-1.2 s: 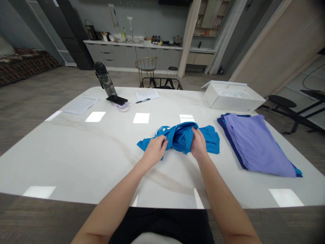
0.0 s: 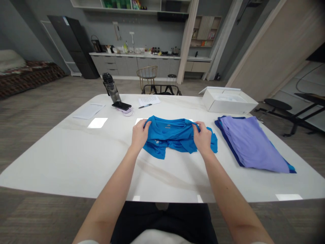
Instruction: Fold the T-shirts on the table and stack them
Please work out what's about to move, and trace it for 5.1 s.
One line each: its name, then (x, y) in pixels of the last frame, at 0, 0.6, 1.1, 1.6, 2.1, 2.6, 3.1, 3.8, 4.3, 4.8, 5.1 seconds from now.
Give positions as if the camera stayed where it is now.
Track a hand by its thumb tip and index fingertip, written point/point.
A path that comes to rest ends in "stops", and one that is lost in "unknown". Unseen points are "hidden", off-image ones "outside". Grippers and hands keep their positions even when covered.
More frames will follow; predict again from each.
bright blue T-shirt with logos: (174, 136) (183, 101) (166, 135) (162, 157) (163, 143) (160, 146) (160, 145) (159, 145) (160, 139) stops
left hand: (150, 122)/(151, 123) outside (148, 77)/(143, 80) (149, 125)/(148, 126) (151, 102)/(150, 102) (155, 118)/(153, 114) (153, 119)/(150, 115) (142, 116)/(141, 114) (150, 127)/(150, 121) (162, 168)/(162, 164) (154, 167)/(155, 163)
right hand: (193, 124)/(192, 123) outside (211, 79)/(212, 81) (184, 129)/(185, 131) (186, 102)/(187, 101) (182, 116)/(184, 114) (187, 118)/(188, 114) (190, 117)/(191, 113) (182, 123)/(181, 121) (174, 165)/(170, 164) (172, 161)/(171, 160)

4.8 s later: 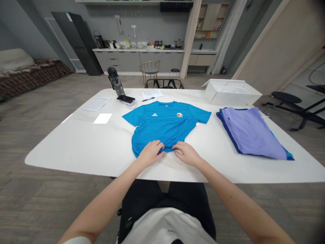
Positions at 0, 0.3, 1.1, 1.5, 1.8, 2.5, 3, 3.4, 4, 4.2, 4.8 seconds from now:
bright blue T-shirt with logos: (165, 126) (165, 128) (168, 135) (168, 135) (166, 139) (168, 145) (172, 144) (172, 144) (170, 141) (170, 138) (169, 135)
left hand: (164, 153)/(164, 150) (157, 152)/(158, 149) (150, 146)/(153, 145) (155, 155)/(157, 155) (151, 172)/(155, 167) (155, 163)/(156, 160) (157, 167)/(157, 153) (156, 136)/(153, 128) (138, 109)/(136, 110) (137, 109)/(135, 110) (147, 103)/(146, 102)
right hand: (175, 151)/(172, 150) (174, 147)/(173, 147) (201, 149)/(195, 145) (181, 161)/(179, 158) (197, 164)/(191, 164) (191, 164)/(194, 159) (230, 173)/(226, 170) (197, 132)/(197, 130) (197, 110)/(198, 109) (198, 109)/(198, 110) (187, 103)/(188, 102)

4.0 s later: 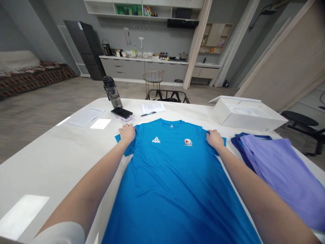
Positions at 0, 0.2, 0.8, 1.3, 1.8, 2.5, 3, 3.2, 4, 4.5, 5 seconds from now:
bright blue T-shirt with logos: (172, 176) (172, 173) (171, 169) (170, 165) (170, 165) (171, 170) (172, 169) (172, 169) (172, 172) stops
left hand: (134, 128)/(132, 127) (133, 127)/(131, 128) (146, 120)/(145, 119) (157, 115)/(155, 116) (159, 119)/(158, 115) (141, 127)/(139, 124) (140, 127)/(138, 122) (140, 128)/(139, 123) (139, 129)/(139, 126) (160, 152)/(161, 143) (160, 166)/(159, 153)
right hand: (207, 133)/(207, 132) (208, 132)/(208, 132) (195, 123)/(195, 122) (182, 118)/(183, 118) (187, 118)/(188, 118) (201, 128)/(202, 126) (201, 129)/(203, 124) (202, 127)/(204, 124) (208, 130)/(210, 126) (189, 146)/(189, 139) (192, 167)/(192, 154)

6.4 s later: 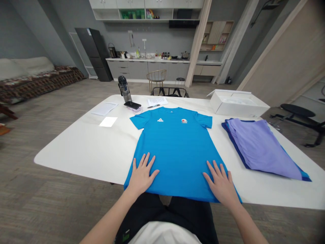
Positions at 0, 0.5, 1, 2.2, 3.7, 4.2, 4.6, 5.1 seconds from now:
left hand: (157, 171)/(155, 156) (167, 165)/(166, 152) (169, 169)/(170, 155) (184, 115)/(183, 112) (186, 115)/(185, 112) (157, 114)/(155, 111) (147, 119)/(144, 115) (144, 120)/(139, 116)
right hand: (205, 174)/(208, 162) (179, 166)/(179, 154) (180, 173)/(178, 158) (195, 115)/(196, 113) (201, 116)/(210, 116) (163, 118)/(163, 114) (151, 120)/(153, 116) (151, 120)/(154, 115)

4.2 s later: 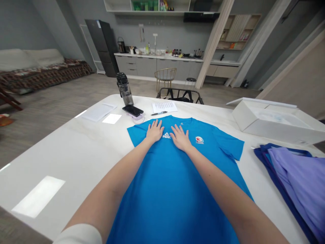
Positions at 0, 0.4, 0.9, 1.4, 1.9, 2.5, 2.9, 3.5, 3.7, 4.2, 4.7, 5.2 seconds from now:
bright blue T-shirt with logos: (175, 176) (175, 176) (175, 176) (175, 176) (175, 176) (179, 171) (180, 170) (172, 169) (169, 170) (168, 170) (168, 179) (170, 181)
left hand: (163, 127)/(161, 121) (149, 132)/(145, 125) (144, 133)/(140, 125) (168, 134)/(167, 126) (194, 131)/(193, 125) (197, 120)/(197, 120) (198, 119)/(198, 121) unknown
right hand: (171, 133)/(171, 126) (154, 134)/(158, 127) (154, 135)/(158, 127) (183, 129)/(187, 124) (212, 131)/(213, 127) (239, 139)/(238, 138) (237, 133)/(238, 135) (187, 108)/(185, 108) (195, 121)/(193, 116) (189, 122)/(191, 118) (190, 152)/(196, 156) (222, 214)/(228, 211)

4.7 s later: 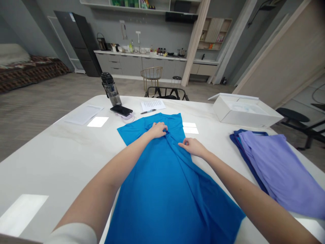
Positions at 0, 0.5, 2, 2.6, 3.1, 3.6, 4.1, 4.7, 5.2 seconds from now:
bright blue T-shirt with logos: (161, 173) (163, 172) (161, 160) (161, 177) (162, 169) (162, 168) (164, 168) (162, 165) (163, 171)
left hand: (165, 133)/(167, 132) (160, 138)/(162, 134) (169, 190)/(170, 181) (153, 132)/(152, 129) (153, 123)/(151, 123) (146, 122)/(145, 121) (122, 127)/(119, 126) (126, 121)/(125, 124) (166, 109)/(165, 108)
right hand: (179, 144)/(184, 147) (206, 190)/(211, 187) (173, 216)/(174, 215) (175, 140)/(175, 139) (177, 117)/(177, 114) (176, 116)/(176, 114) (143, 120)/(142, 119) (143, 116)/(141, 116) (167, 109)/(163, 116)

